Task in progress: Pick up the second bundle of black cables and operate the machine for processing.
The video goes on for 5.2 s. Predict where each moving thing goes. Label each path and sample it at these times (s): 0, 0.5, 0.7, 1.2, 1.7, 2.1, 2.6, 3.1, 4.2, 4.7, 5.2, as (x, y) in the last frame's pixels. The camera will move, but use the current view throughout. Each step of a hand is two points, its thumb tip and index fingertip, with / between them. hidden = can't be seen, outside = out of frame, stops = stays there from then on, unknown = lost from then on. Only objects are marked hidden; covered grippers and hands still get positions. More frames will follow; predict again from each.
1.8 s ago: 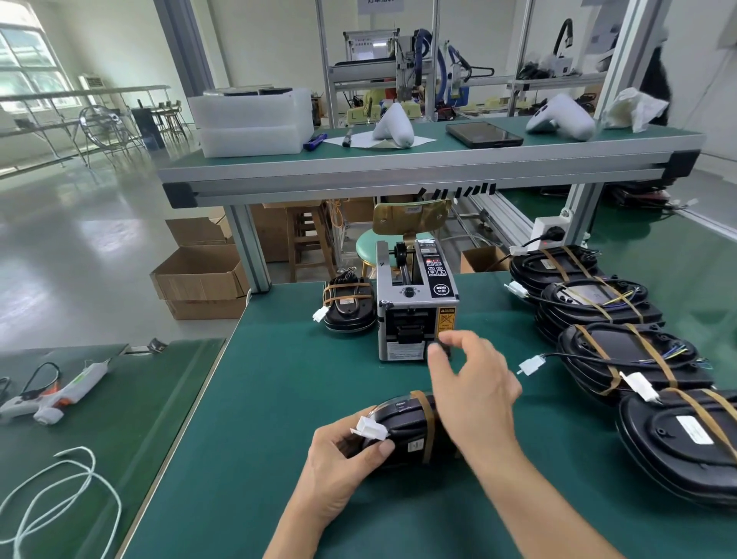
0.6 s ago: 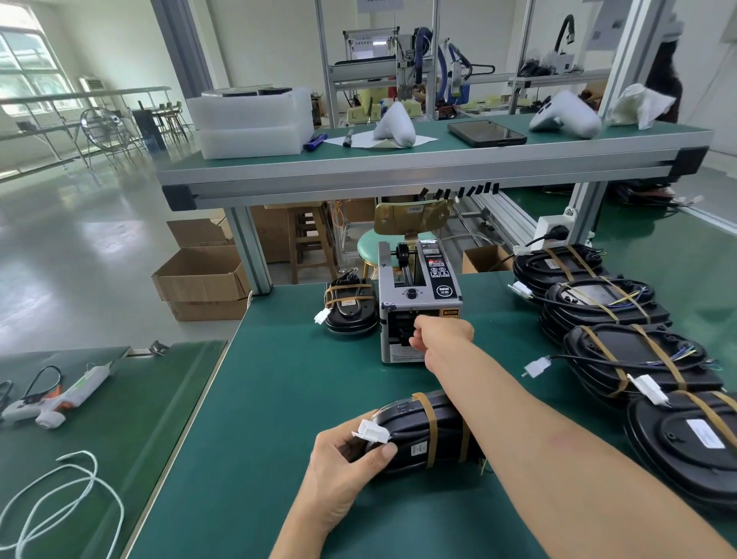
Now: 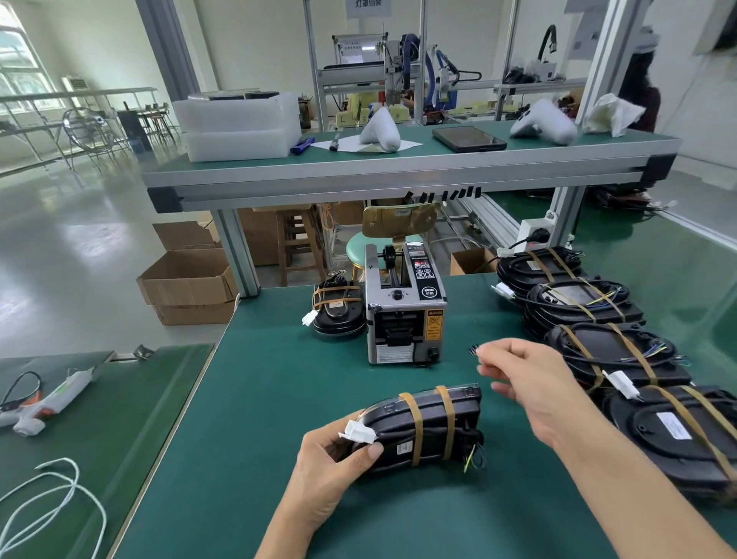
right hand: (477, 352)/(477, 359) (466, 385)/(468, 395) (464, 384)/(468, 392) (468, 385)/(472, 400) (468, 385)/(473, 399) (464, 384)/(477, 380) (471, 387)/(466, 377) (476, 385)/(450, 401) (377, 364)/(393, 380) (426, 313)/(420, 319) (404, 328)/(407, 331)

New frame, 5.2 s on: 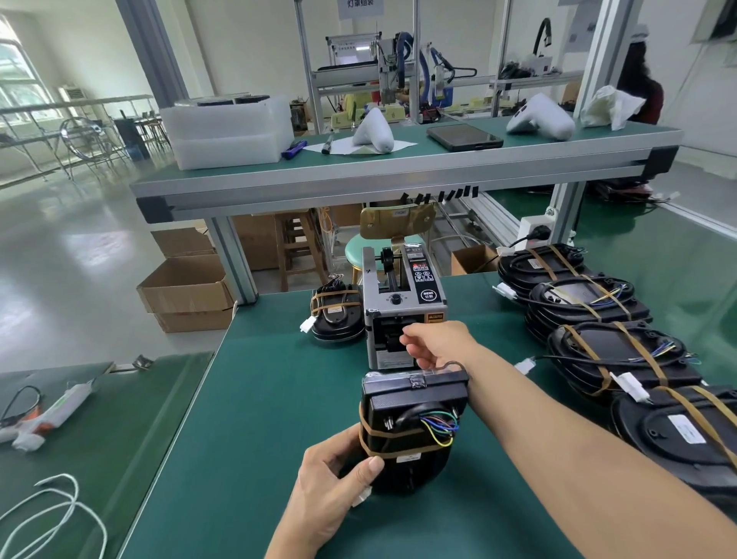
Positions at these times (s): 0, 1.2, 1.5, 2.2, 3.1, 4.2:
right hand: (404, 333)/(407, 336) (435, 336)/(435, 337) (433, 388)/(436, 391) (429, 388)/(428, 391) (429, 388)/(424, 391) (426, 373)/(436, 397)

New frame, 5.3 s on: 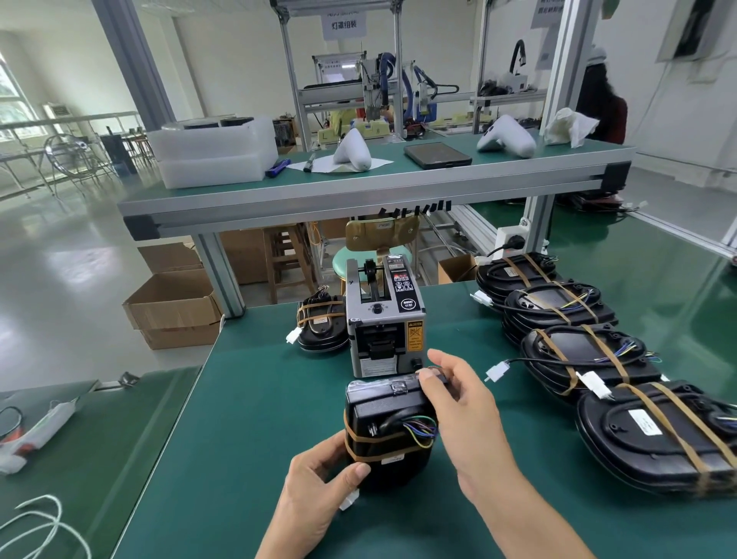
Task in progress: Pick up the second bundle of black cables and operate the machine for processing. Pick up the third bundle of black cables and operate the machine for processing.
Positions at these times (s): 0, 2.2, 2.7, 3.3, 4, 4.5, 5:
black banded unit with coiled cable: (391, 431) (255, 341) stops
black banded unit with coiled cable: (659, 431) (659, 431) (659, 431) (659, 431) (662, 429) (625, 433) (413, 403)
left hand: (371, 458)/(367, 426) (235, 333)/(239, 349) (211, 353)/(217, 344) (398, 488)/(401, 517) (385, 494)/(396, 517) (383, 494)/(396, 521) (385, 462)/(375, 424)
right hand: (422, 370)/(421, 353) (417, 454)/(407, 451) (403, 460)/(399, 447) (502, 521)/(493, 504) (653, 447)/(630, 467) (611, 477)/(626, 476) (426, 474)/(434, 436)

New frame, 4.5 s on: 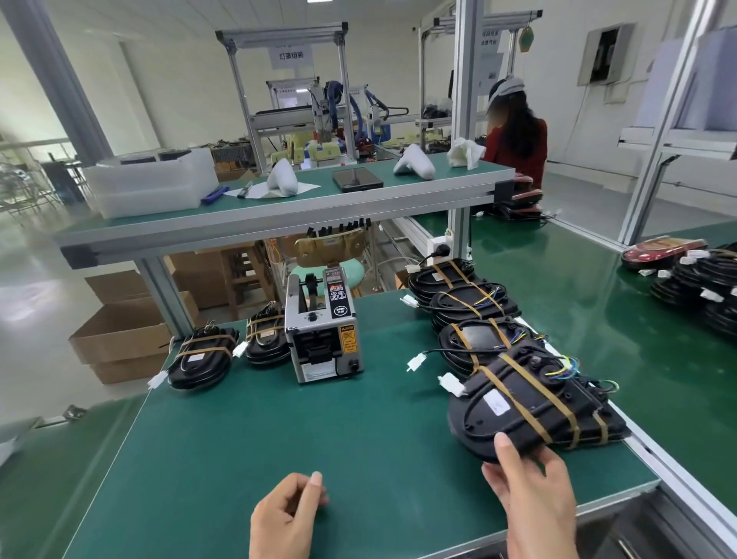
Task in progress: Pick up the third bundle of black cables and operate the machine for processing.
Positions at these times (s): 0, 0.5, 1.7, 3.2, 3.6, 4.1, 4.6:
black banded unit with coiled cable: (518, 403) (344, 397) (339, 439) (329, 441) (331, 441) (339, 445) (340, 444)
left hand: (317, 480)/(326, 500) (309, 445)/(306, 418) (281, 441)/(288, 421) (284, 438)/(291, 422) (287, 444)/(293, 426) (293, 454)/(296, 436) (294, 452)/(296, 440)
right hand: (497, 437)/(513, 437) (345, 452)/(358, 422) (355, 420)/(348, 392) (322, 346)/(333, 347) (311, 350)/(312, 350) (292, 424)/(293, 437) (287, 431)/(287, 446)

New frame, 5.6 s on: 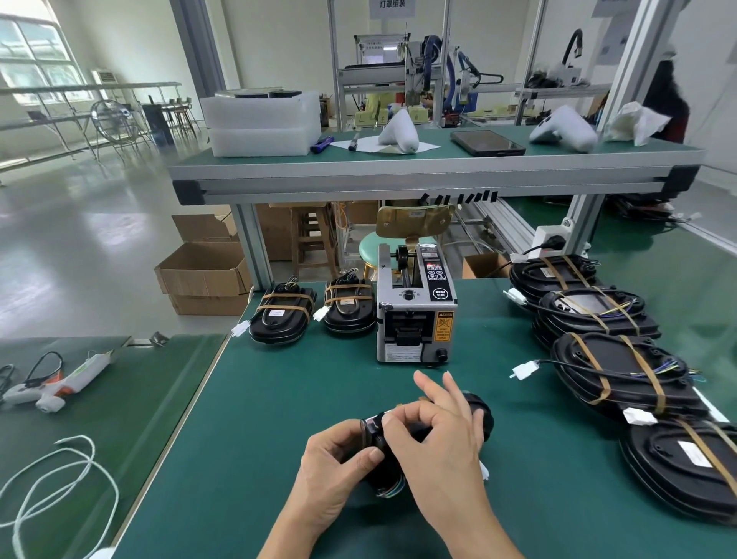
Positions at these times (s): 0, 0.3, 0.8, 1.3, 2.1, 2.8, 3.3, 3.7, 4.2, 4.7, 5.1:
right hand: (385, 416)/(388, 436) (382, 417)/(387, 440) (371, 413)/(382, 434) (380, 413)/(396, 404) (418, 334)/(417, 336) (411, 329)/(424, 331) (465, 384)/(466, 392) (454, 394)/(453, 403) (457, 396)/(457, 409) (455, 398)/(453, 410) (455, 397)/(452, 402)

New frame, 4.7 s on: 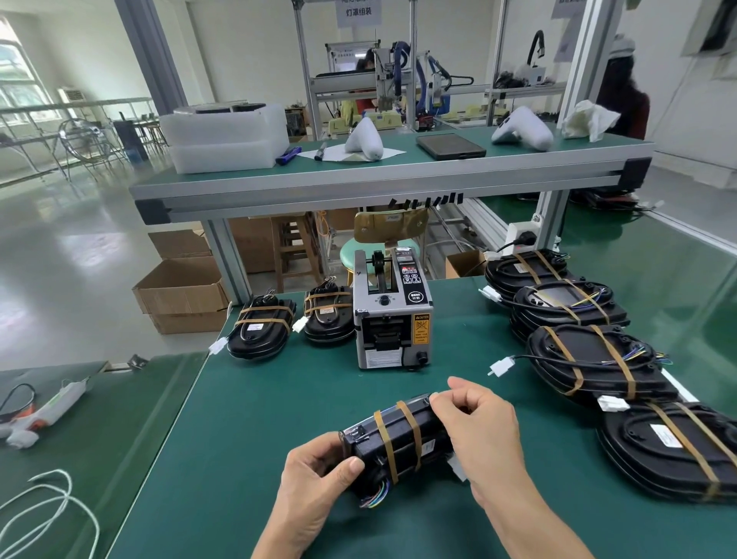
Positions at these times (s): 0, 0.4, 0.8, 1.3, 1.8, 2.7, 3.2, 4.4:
black banded unit with coiled cable: (404, 439) (404, 438) (404, 438) (403, 438) (404, 437) (389, 433) (393, 438) (393, 438)
left hand: (367, 462)/(365, 438) (368, 460)/(365, 436) (367, 460)/(365, 433) (370, 463)/(367, 436) (368, 466)/(369, 436) (364, 454)/(359, 420) (369, 461)/(365, 421) (375, 472)/(368, 430)
right hand: (433, 400)/(431, 413) (433, 400)/(429, 405) (433, 397)/(436, 413) (441, 395)/(441, 386) (436, 390)/(437, 397) (379, 364)/(388, 344) (402, 345)/(395, 345) (394, 356)/(393, 355)

